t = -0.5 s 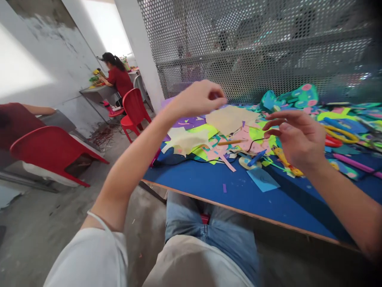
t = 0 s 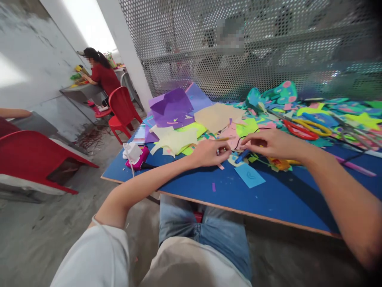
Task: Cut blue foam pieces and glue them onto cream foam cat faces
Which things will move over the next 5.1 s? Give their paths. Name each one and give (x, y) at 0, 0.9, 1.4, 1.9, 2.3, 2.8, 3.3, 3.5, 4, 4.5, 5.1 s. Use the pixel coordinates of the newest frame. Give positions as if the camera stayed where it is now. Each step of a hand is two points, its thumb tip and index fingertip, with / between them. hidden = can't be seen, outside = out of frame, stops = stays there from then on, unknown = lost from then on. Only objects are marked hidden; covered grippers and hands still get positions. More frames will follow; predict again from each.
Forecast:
blue pen: (242, 156) (272, 137) (244, 152) (237, 153) (237, 156) (242, 146) (242, 135) (242, 133) (241, 135) (249, 132) (249, 134)
small blue foam rectangle: (249, 175) (249, 175) (249, 175) (249, 175) (250, 180) (238, 167) (230, 157) (228, 152) (225, 150) (225, 147) (224, 147)
left hand: (232, 152)/(229, 154) (246, 174)/(237, 170) (211, 170)/(206, 170) (220, 159)/(214, 161) (216, 145)/(211, 149) (152, 41)/(168, 41) (228, 136)/(221, 144) (213, 135)/(208, 144) (219, 149)/(219, 149) (217, 146)/(215, 149) (217, 145)/(215, 148)
right hand: (245, 151)/(240, 148) (260, 139)/(251, 136) (244, 172)/(240, 162) (247, 173)/(241, 167) (249, 173)/(242, 168) (243, 163)/(240, 155) (237, 155)/(240, 145) (235, 151)/(239, 141) (230, 150)/(235, 138) (233, 145)/(246, 138) (235, 144)/(245, 140)

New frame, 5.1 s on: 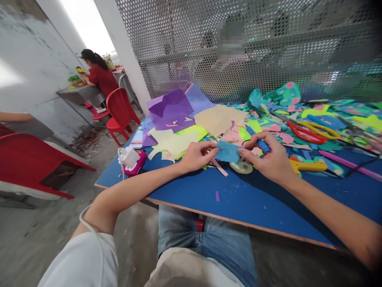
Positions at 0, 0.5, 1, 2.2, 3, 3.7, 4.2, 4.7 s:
blue pen: (258, 140) (232, 128) (157, 132) hidden (263, 131) (259, 146) (292, 139) (269, 143)
small blue foam rectangle: (228, 152) (228, 192) (229, 215) (222, 168) (224, 146) (224, 142) (225, 143) (239, 168)
cream foam cat face: (242, 167) (242, 167) (242, 167) (242, 167) (242, 167) (240, 162) (264, 156) (246, 159)
left hand: (220, 151)/(217, 154) (219, 184)/(219, 184) (221, 207)/(221, 208) (216, 164)/(224, 165) (214, 147)/(213, 148) (215, 144)/(213, 145) (215, 145)/(214, 146) (227, 163)/(228, 163)
right hand: (239, 149)/(250, 145) (220, 143)/(222, 134) (161, 140)/(157, 132) unknown

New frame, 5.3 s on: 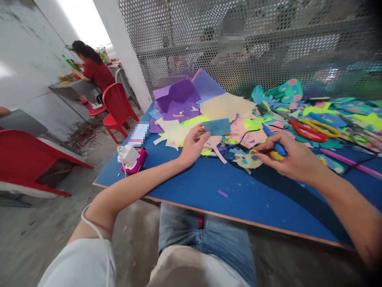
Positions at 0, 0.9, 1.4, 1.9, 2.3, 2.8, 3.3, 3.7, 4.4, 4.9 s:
blue pen: (275, 141) (292, 141) (303, 145) (316, 150) (280, 151) (272, 160) (263, 149) (262, 147) (266, 153) (262, 161)
small blue foam rectangle: (217, 128) (225, 135) (234, 150) (234, 157) (231, 181) (231, 179) (232, 177) (232, 174) (231, 178) (231, 178)
cream foam cat face: (248, 160) (251, 156) (282, 169) (327, 188) stops
left hand: (212, 133)/(210, 135) (216, 138)/(211, 143) (226, 152)/(220, 154) (223, 155)/(220, 158) (219, 171)/(225, 171) (221, 177)/(228, 174) (227, 216)/(245, 190) (225, 211)/(242, 204) (219, 195)/(223, 187) (219, 186)/(223, 185)
right hand: (256, 154)/(267, 149) (264, 157)/(284, 151) unknown

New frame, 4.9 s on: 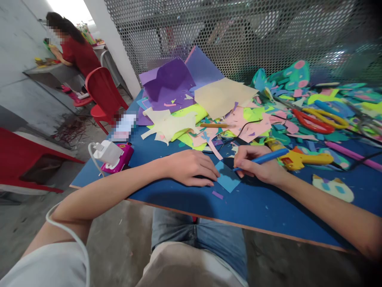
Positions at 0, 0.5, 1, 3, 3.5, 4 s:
blue pen: (264, 159) (259, 161) (259, 162) (322, 96) (307, 89) (260, 91)
right hand: (233, 162)/(240, 167) (227, 171)/(245, 170) (229, 169)/(246, 172) (314, 99)/(313, 94) (295, 95)/(301, 87) (251, 99)/(264, 85)

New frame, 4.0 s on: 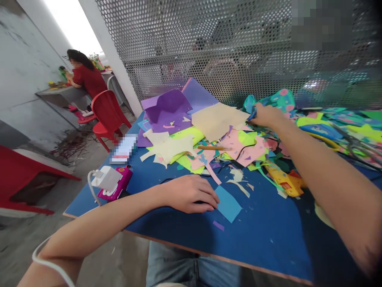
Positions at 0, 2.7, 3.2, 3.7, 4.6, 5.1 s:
blue pen: (252, 114) (298, 116) hidden hidden (252, 181) (247, 179)
pink and neon yellow foam scraps: hidden (280, 120) (290, 122) (303, 125) stops
right hand: (245, 121)/(256, 109) (291, 120)/(288, 114) unknown

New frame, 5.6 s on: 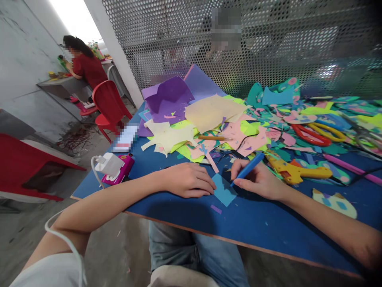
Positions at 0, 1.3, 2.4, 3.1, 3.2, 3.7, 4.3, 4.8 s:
blue pen: (248, 168) (249, 167) (249, 171) (247, 179) (247, 181) (246, 182) (245, 179) (246, 179)
left hand: (208, 197)/(213, 199) outside/(179, 285) unknown
right hand: (232, 180)/(235, 181) (232, 178)/(234, 180) (232, 181)/(230, 183) (230, 192)/(230, 191) (229, 192)/(230, 193) (227, 194)/(227, 195) (225, 189)/(224, 189) (226, 188)/(226, 189)

